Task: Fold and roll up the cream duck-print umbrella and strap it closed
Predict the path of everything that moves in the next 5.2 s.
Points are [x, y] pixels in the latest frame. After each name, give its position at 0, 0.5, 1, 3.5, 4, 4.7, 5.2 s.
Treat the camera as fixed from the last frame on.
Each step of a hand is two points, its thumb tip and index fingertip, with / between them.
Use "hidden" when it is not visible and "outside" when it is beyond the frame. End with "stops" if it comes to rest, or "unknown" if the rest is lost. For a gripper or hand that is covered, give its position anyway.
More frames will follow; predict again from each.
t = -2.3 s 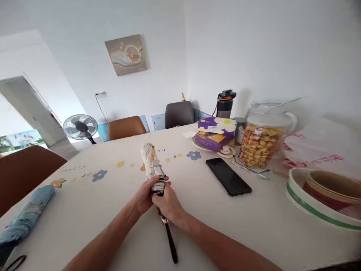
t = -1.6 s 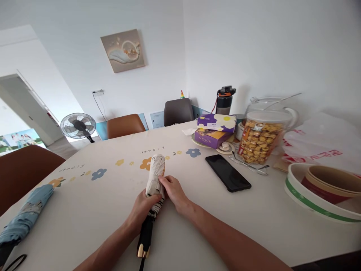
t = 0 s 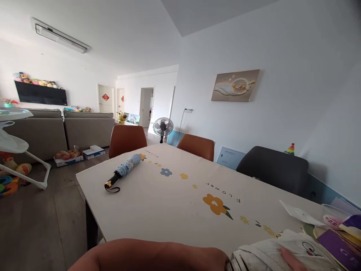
cream duck-print folding umbrella: hidden hidden [234, 240] hidden [190, 162] [224, 225] [221, 221]

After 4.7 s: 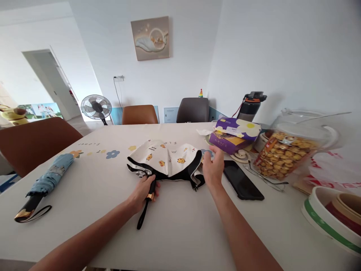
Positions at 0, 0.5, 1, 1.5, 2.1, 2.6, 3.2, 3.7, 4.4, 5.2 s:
cream duck-print folding umbrella: [161, 164] [158, 163] [149, 163] [148, 164] [149, 166] [148, 168] [145, 166] [157, 166] [149, 167] [145, 167]
left hand: [156, 174]/[155, 180] [153, 176]/[160, 178] [148, 174]/[156, 175] [145, 173]/[157, 176] [152, 176]/[161, 193] [154, 181]/[157, 185] [153, 179]/[156, 186] stops
right hand: [207, 153]/[207, 148] [173, 170]/[164, 163] [156, 164]/[149, 161] [166, 158]/[160, 156] [160, 168]/[154, 165] [157, 181]/[149, 169] [155, 174]/[149, 161] [184, 158]/[194, 164] [163, 134]/[161, 136] [134, 149]/[130, 153]

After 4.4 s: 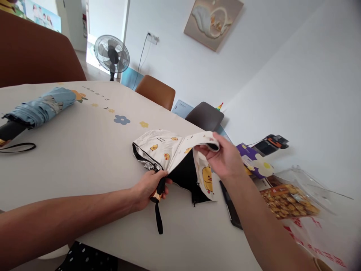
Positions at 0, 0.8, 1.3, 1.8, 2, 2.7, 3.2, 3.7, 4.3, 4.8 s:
cream duck-print folding umbrella: [172, 159] [164, 156] [165, 156] [177, 170] [183, 177] [172, 161] [172, 164] [172, 162] [180, 166] [175, 159]
left hand: [168, 171]/[166, 176] [165, 172]/[168, 177] [169, 172]/[166, 173] [174, 185]/[173, 186] [178, 193]/[176, 193] [170, 171]/[171, 176] [171, 171]/[169, 179] [170, 165]/[179, 182] [177, 174]/[170, 185] [172, 167]/[172, 179]
right hand: [208, 134]/[205, 135] [159, 131]/[156, 133] [154, 140]/[153, 143] [189, 142]/[189, 140] [190, 145]/[196, 151] [173, 154]/[166, 152] [178, 180]/[171, 159] [174, 167]/[167, 162] [177, 168]/[173, 171] [174, 162]/[171, 165]

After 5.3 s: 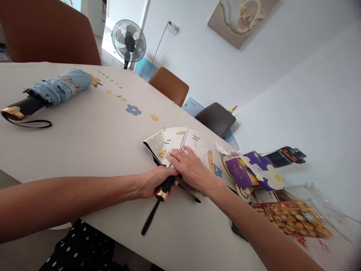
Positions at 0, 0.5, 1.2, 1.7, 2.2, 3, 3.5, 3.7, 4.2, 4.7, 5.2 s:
left hand: [180, 174]/[177, 178] [177, 173]/[172, 178] [178, 171]/[173, 179] [177, 173]/[176, 179] [179, 173]/[175, 178] [177, 173]/[174, 177] [177, 172]/[175, 176] [181, 170]/[175, 176] [176, 166]/[172, 174] [176, 166]/[172, 174] [177, 161]/[175, 170]
right hand: [181, 165]/[169, 161] [217, 179]/[216, 168] [205, 175]/[201, 165] [186, 174]/[180, 174] [194, 180]/[188, 172] [197, 171]/[199, 180] [207, 150]/[204, 144] [195, 144]/[192, 141] [197, 134]/[192, 131] [182, 141]/[177, 137] [193, 156]/[190, 150]

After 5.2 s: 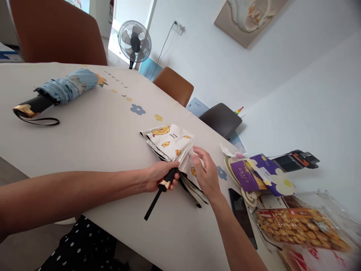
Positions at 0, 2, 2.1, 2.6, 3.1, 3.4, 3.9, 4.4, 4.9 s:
left hand: [181, 162]/[178, 171] [185, 184]/[184, 182] [185, 182]/[184, 181] [179, 174]/[175, 174] [179, 179]/[175, 177] [178, 180]/[173, 174] [183, 183]/[178, 182] [191, 176]/[179, 179] [185, 174]/[178, 177]
right hand: [197, 156]/[193, 151] [182, 168]/[180, 165] [182, 167]/[178, 168] [216, 163]/[213, 166] [213, 166]/[212, 170] [231, 161]/[229, 162] [207, 130]/[204, 132] [189, 133]/[188, 134] [188, 140]/[183, 136]

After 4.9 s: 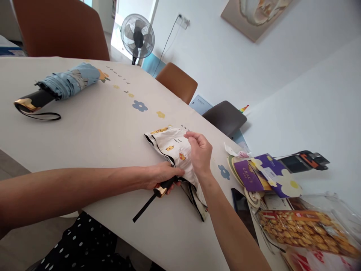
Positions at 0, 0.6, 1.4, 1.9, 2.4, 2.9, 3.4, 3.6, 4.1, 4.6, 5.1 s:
left hand: [187, 173]/[180, 175] [186, 168]/[179, 175] [184, 166]/[178, 179] [184, 167]/[178, 177] [184, 166]/[178, 176] [185, 164]/[180, 175] [180, 168]/[179, 177] [179, 163]/[180, 173] [184, 160]/[179, 179] stops
right hand: [191, 138]/[186, 134] [166, 148]/[161, 144] [215, 170]/[214, 173] [213, 172]/[212, 173] [219, 165]/[208, 159] [200, 161]/[200, 151] [183, 148]/[186, 140] [178, 145]/[178, 141] [175, 147]/[175, 142] [180, 141]/[178, 142] [184, 166]/[184, 153]

